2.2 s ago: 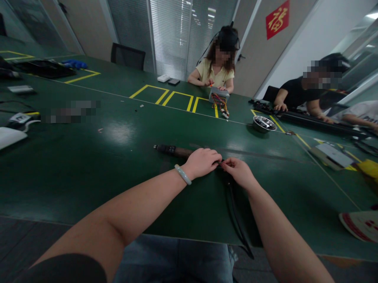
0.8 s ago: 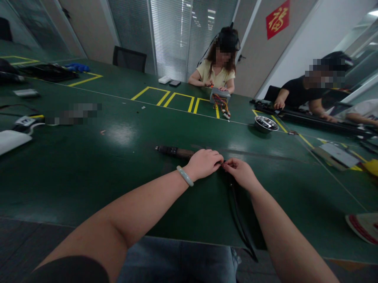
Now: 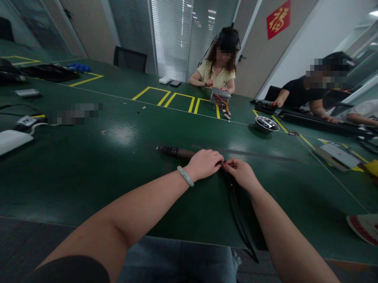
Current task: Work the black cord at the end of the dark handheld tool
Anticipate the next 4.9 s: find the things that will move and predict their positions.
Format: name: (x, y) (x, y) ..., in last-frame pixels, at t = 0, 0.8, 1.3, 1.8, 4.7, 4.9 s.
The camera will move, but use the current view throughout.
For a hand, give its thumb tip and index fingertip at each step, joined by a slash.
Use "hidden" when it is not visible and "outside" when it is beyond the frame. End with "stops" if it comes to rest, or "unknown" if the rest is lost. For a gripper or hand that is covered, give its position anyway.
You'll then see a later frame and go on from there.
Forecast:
dark electric screwdriver with black cord: (190, 155) (190, 156) (189, 156) (198, 157) (306, 185) (306, 185)
left hand: (222, 165)/(223, 162) (221, 165)/(221, 163) (221, 166)/(224, 160) (218, 168)/(230, 155) unknown
right hand: (224, 165)/(225, 167) (224, 165)/(224, 167) (225, 166)/(224, 165) (235, 164)/(235, 165) unknown

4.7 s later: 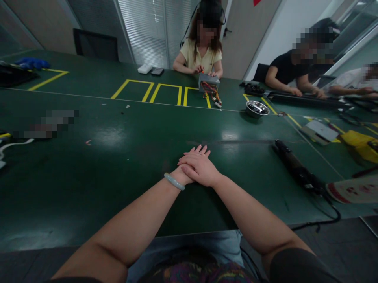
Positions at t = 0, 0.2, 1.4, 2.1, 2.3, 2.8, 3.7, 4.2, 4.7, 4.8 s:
dark electric screwdriver with black cord: (295, 166) (295, 166) (289, 165) (184, 154) (180, 150) (180, 150) (181, 151) (182, 149) (186, 149) (187, 149)

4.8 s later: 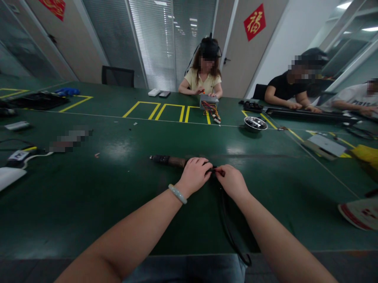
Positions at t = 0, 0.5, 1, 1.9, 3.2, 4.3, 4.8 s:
dark electric screwdriver with black cord: (182, 163) (182, 164) (181, 163) (181, 163) (182, 163) hidden (290, 184)
left hand: (210, 172)/(212, 169) (210, 171)/(211, 169) (210, 171)/(211, 169) (210, 170)/(211, 169) (208, 170)/(215, 160) (209, 175)/(207, 161) (208, 174)/(207, 161)

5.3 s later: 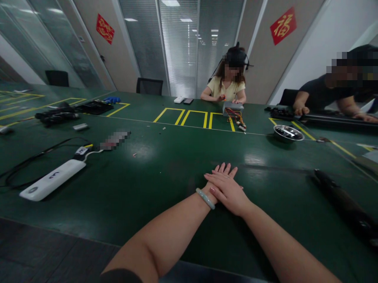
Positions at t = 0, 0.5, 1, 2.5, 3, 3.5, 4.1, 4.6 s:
dark electric screwdriver with black cord: (344, 206) (344, 206) (344, 206) (344, 206) (355, 214) (353, 211) (351, 207) hidden

